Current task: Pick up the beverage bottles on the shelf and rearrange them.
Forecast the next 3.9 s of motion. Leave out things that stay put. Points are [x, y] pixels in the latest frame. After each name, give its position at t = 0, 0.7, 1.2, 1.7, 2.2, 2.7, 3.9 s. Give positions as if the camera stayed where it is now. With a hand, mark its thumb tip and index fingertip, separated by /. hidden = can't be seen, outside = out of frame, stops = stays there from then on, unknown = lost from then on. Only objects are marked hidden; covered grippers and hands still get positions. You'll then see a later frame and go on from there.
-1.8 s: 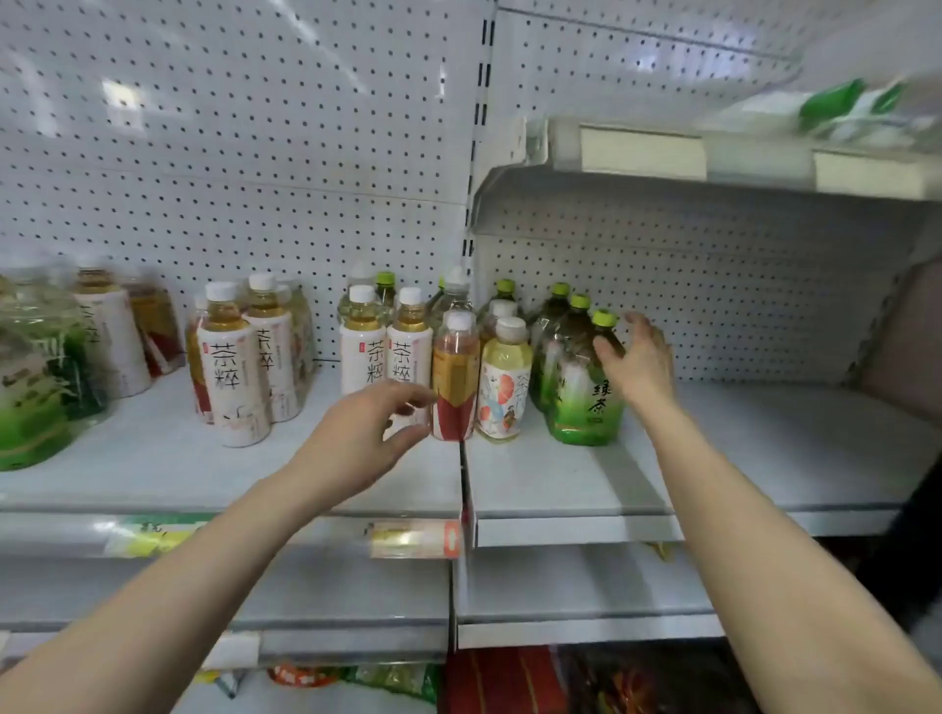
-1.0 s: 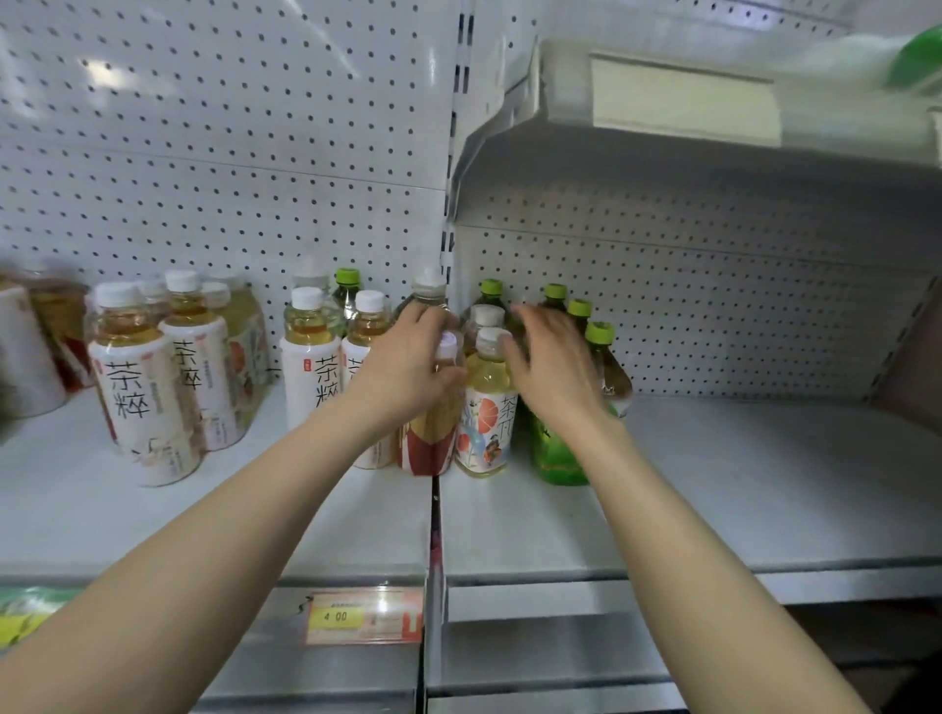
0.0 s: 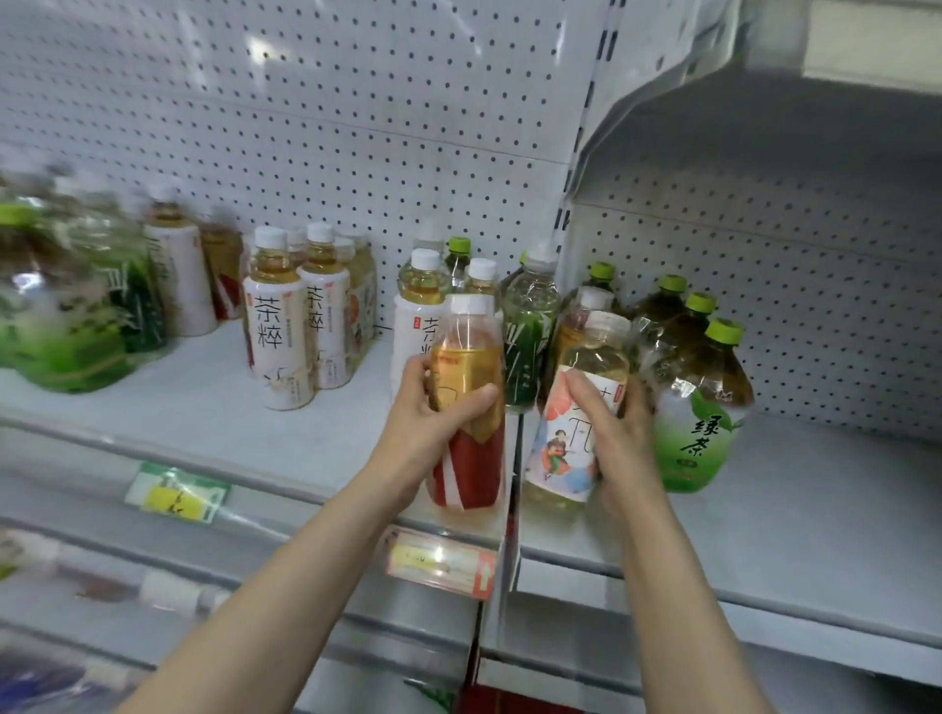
red and gold drink bottle: [467, 408] outside outside outside [99, 320] [106, 323] [106, 323]
fruit tea bottle with grapefruit label: [575, 415] [214, 441] [11, 433] [149, 366] [233, 354] [273, 374] [248, 340]
red and gold drink bottle: hidden [252, 307] [252, 307] [252, 307] [252, 307] [252, 307] [237, 279]
left hand: [496, 393]/[460, 358] outside/[25, 431] outside outside/[22, 277] [133, 335]/[125, 276] [261, 215]/[289, 206] [233, 240]/[255, 206]
right hand: [562, 379]/[586, 369] [174, 375]/[199, 385] outside/[8, 366] [101, 296]/[173, 278] [191, 300]/[248, 283] [244, 340]/[279, 305] [201, 297]/[262, 273]

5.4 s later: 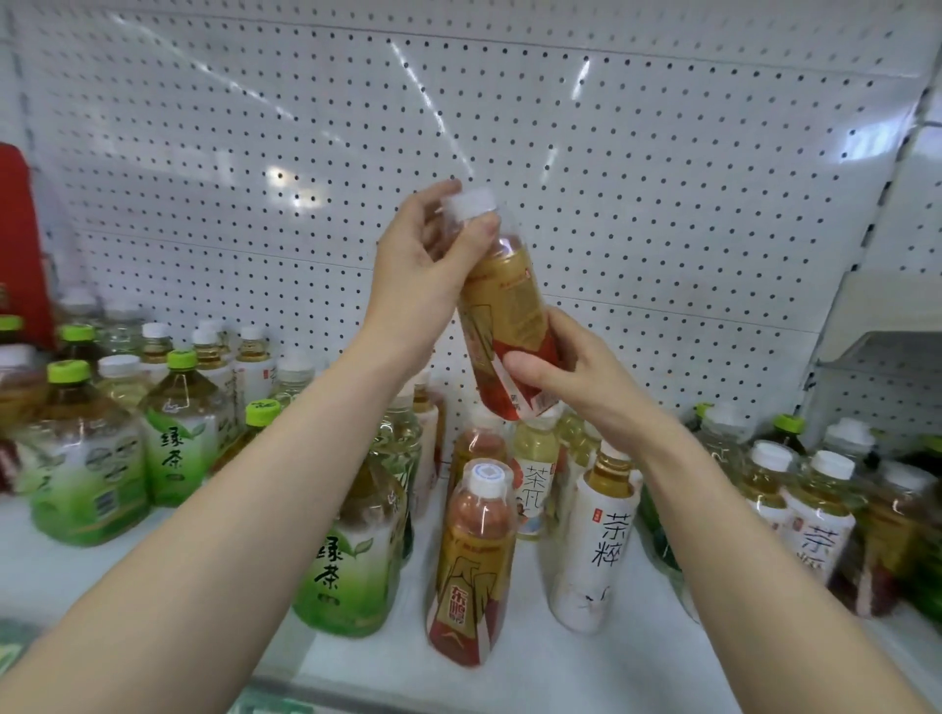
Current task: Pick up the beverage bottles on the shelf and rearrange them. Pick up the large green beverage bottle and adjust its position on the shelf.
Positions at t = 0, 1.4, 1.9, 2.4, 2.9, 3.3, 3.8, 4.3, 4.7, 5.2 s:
red and gold drink bottle: [473, 564] [206, 696] outside outside [139, 502] [61, 509] [61, 511] [54, 507] [101, 508] [170, 490]
red and gold drink bottle: [503, 309] [389, 656] outside [86, 587] [155, 545] [133, 495] [162, 483] [229, 425] stops
large green tea bottle: [252, 488] [252, 488] [252, 488] [252, 488] [252, 488] [252, 488] [252, 488] [252, 488] [224, 514] [207, 501]
left hand: [493, 225]/[462, 194] [173, 698]/[215, 626] outside outside [121, 515]/[144, 454] [46, 526]/[59, 454] [41, 521]/[59, 450] [31, 520]/[47, 448] [83, 521]/[91, 457] [164, 507]/[153, 432]
right hand: [500, 360]/[502, 320] [371, 679]/[372, 620] outside outside/[115, 514] [78, 529]/[185, 482] [69, 506]/[147, 433] [132, 461]/[179, 388] [197, 395]/[250, 354] [234, 424]/[268, 402] [259, 367]/[314, 356]

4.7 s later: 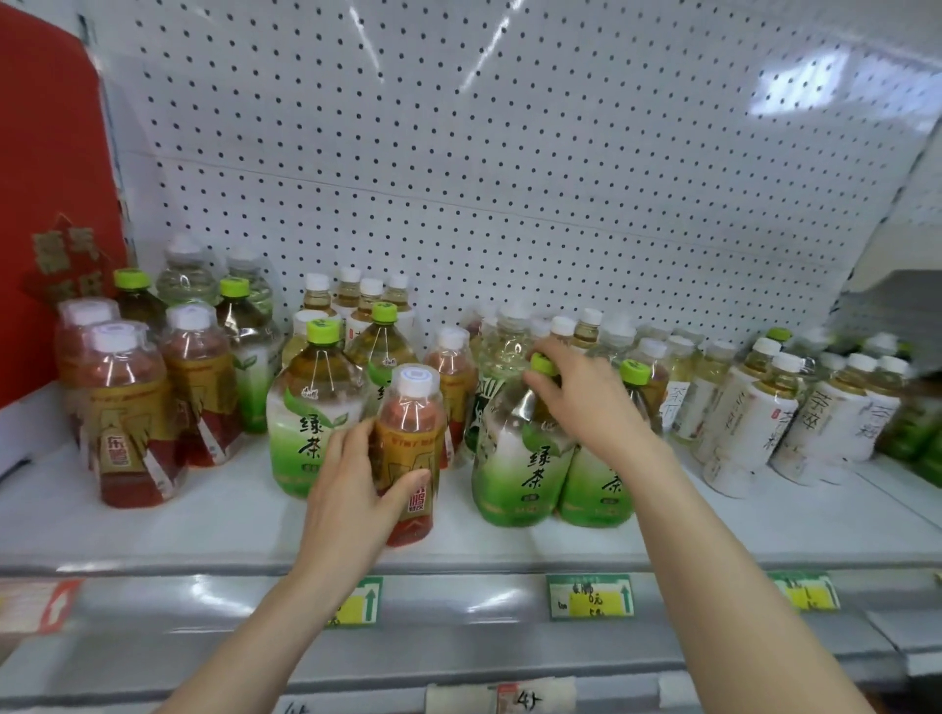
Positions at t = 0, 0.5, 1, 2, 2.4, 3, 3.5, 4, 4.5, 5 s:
red and gold drink bottle: [408, 456] [433, 437] stops
dark green sports drink bottle: [503, 361] [500, 361] [554, 253] [441, 324] [160, 343] [20, 412] outside stops
dark green sports drink bottle: [612, 346] [612, 346] [612, 346] [682, 238] [416, 216] [213, 391] [263, 242] [317, 163] [289, 180] [207, 221]
left hand: [425, 467]/[381, 412] [455, 449]/[407, 385] [576, 282]/[515, 215] [485, 295]/[425, 298] [176, 286]/[166, 281] [52, 406]/[8, 369] [43, 321]/outside [243, 277]/[220, 285] [252, 307]/[249, 290] [229, 312]/[244, 273]
right hand: [525, 369]/[531, 348] [495, 316]/[518, 303] [601, 142]/[590, 176] [693, 139]/[690, 137] [450, 75]/[433, 100] [182, 292]/[207, 277] [274, 118]/[287, 122] [336, 65]/[352, 82] [304, 95]/[318, 105] [177, 153]/[214, 150]

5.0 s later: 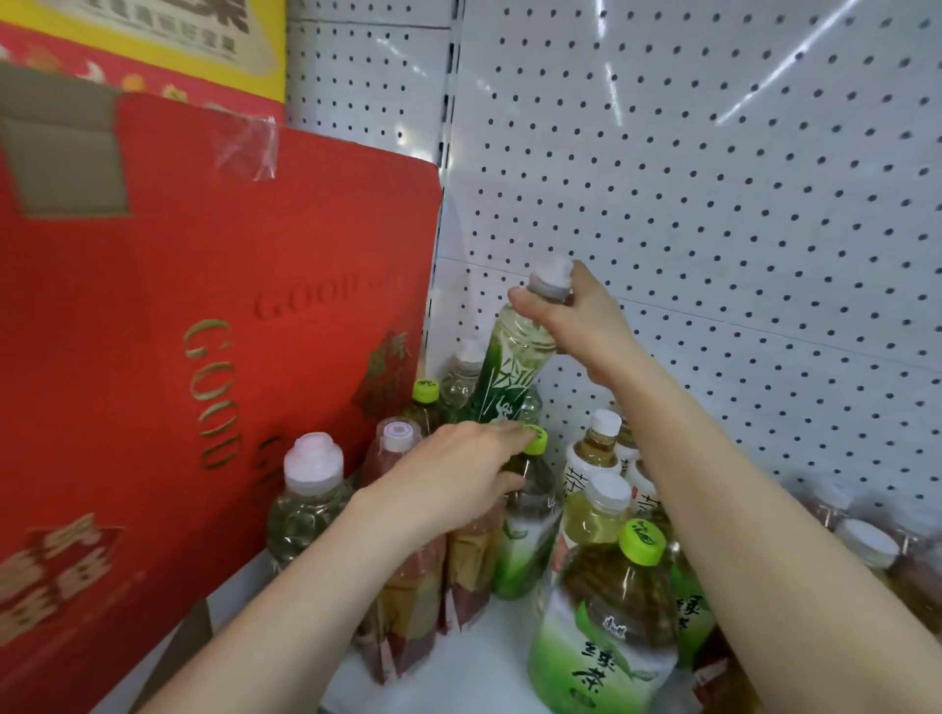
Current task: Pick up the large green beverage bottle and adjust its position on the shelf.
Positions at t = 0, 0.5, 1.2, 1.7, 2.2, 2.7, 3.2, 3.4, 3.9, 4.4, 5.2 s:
dark green sports drink bottle: [515, 356] [540, 341] [669, 329] [522, 497] [520, 478] [517, 459] [515, 441] stops
large green tea bottle: [525, 515] [525, 515] [525, 330] [393, 516] [418, 584] [412, 558] [239, 608] [246, 622] [241, 629] [255, 631] [282, 630]
large green tea bottle: [425, 409] [425, 409] [425, 409] [425, 409] [425, 409] [425, 409] [425, 409] [425, 409] [425, 409] [433, 456] [454, 372]
red and gold drink bottle: [405, 604] [405, 604] [405, 604] [405, 604] [405, 604] [405, 604] [405, 604] [404, 594] [466, 623] stops
red and gold drink bottle: [471, 567] [471, 567] [471, 567] [471, 567] [471, 567] [471, 567] [471, 567] [465, 592] [496, 553] [524, 519] [524, 519]
left hand: [523, 471]/[540, 418] [533, 458]/[508, 447] [526, 227]/[508, 218] [389, 308]/[396, 302] [427, 411]/[426, 394] [438, 583]/[393, 471] [238, 635]/[205, 503] [251, 656]/[216, 521] [241, 661]/[209, 524] [278, 639]/[217, 519] [295, 646]/[229, 511]
right hand: [507, 289]/[536, 278] [555, 264]/[588, 264] [709, 243]/[729, 252] [497, 439]/[533, 415] [460, 549]/[467, 444] [442, 503]/[437, 455] [427, 498]/[457, 448] [367, 564]/[408, 481] [437, 600]/[475, 518] [405, 420]/[434, 397] [446, 359]/[482, 313]

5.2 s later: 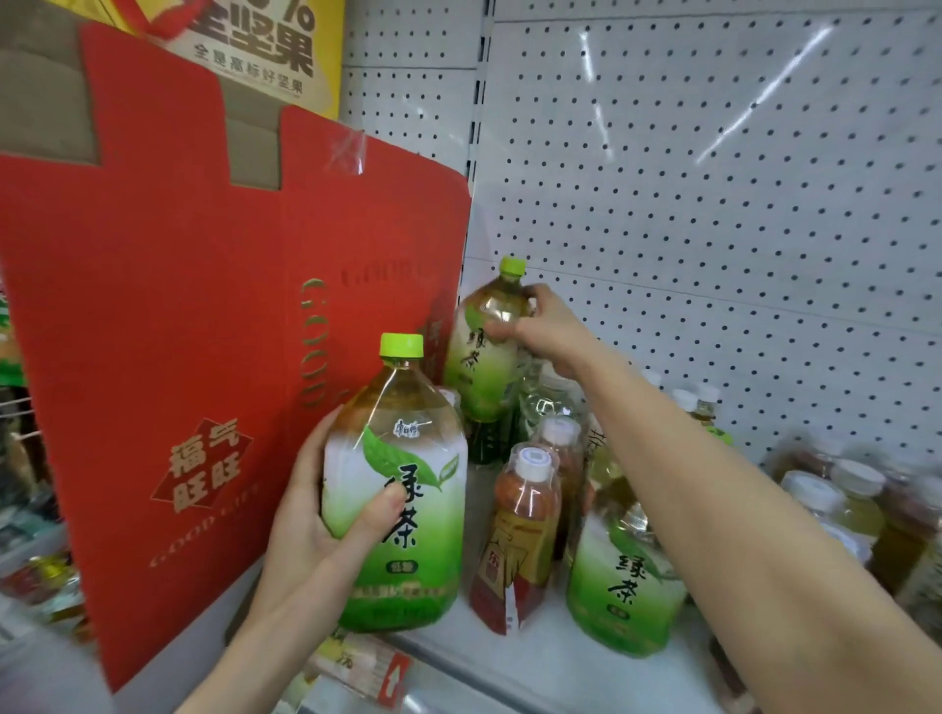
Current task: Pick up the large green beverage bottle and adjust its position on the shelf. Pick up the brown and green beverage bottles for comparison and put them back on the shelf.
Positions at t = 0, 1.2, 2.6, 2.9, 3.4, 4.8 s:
large green tea bottle: [396, 489] outside hidden hidden hidden outside
left hand: [408, 496]/[349, 407] outside unknown

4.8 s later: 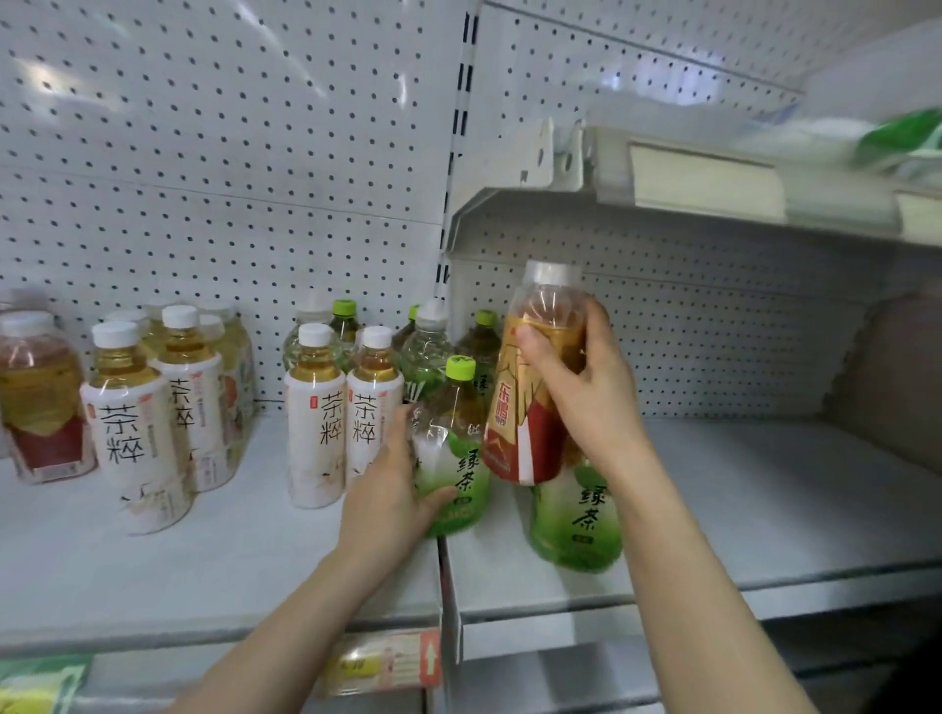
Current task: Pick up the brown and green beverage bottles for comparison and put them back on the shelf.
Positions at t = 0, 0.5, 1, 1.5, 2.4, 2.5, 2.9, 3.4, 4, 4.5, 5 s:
large green tea bottle: [450, 449] [455, 436] [459, 423] [481, 396] [482, 371] [482, 371] [482, 371] [482, 371] [482, 371] hidden hidden
large green tea bottle: [575, 508] [575, 508] [575, 508] [575, 508] [491, 451] [494, 439] [476, 431] [511, 427] [511, 427] [511, 427] hidden
red and gold drink bottle: [534, 377] [441, 453] [341, 466] [328, 469] [348, 470] [340, 474] [306, 490] [305, 494] [295, 496] outside hidden
dark green sports drink bottle: [425, 350] [425, 350] [425, 350] [425, 350] [425, 350] [425, 350] [425, 350] [423, 401] [433, 430] [245, 548] outside
left hand: [459, 490]/[402, 395] [470, 505]/[440, 421] [366, 517]/[338, 453] [365, 515]/[319, 446] [384, 520]/[342, 454] [373, 525]/[334, 459] [346, 536]/[293, 462] [336, 538]/[291, 471] [330, 526]/[286, 470] outside unknown
right hand: [519, 330]/[556, 289] [428, 409]/[452, 374] [435, 416]/[505, 360] [451, 400]/[517, 356] [453, 435]/[536, 394] [459, 420]/[542, 384] [448, 379]/[503, 326] [406, 335]/[444, 325] [399, 430]/[462, 374] [237, 460]/[261, 412] outside

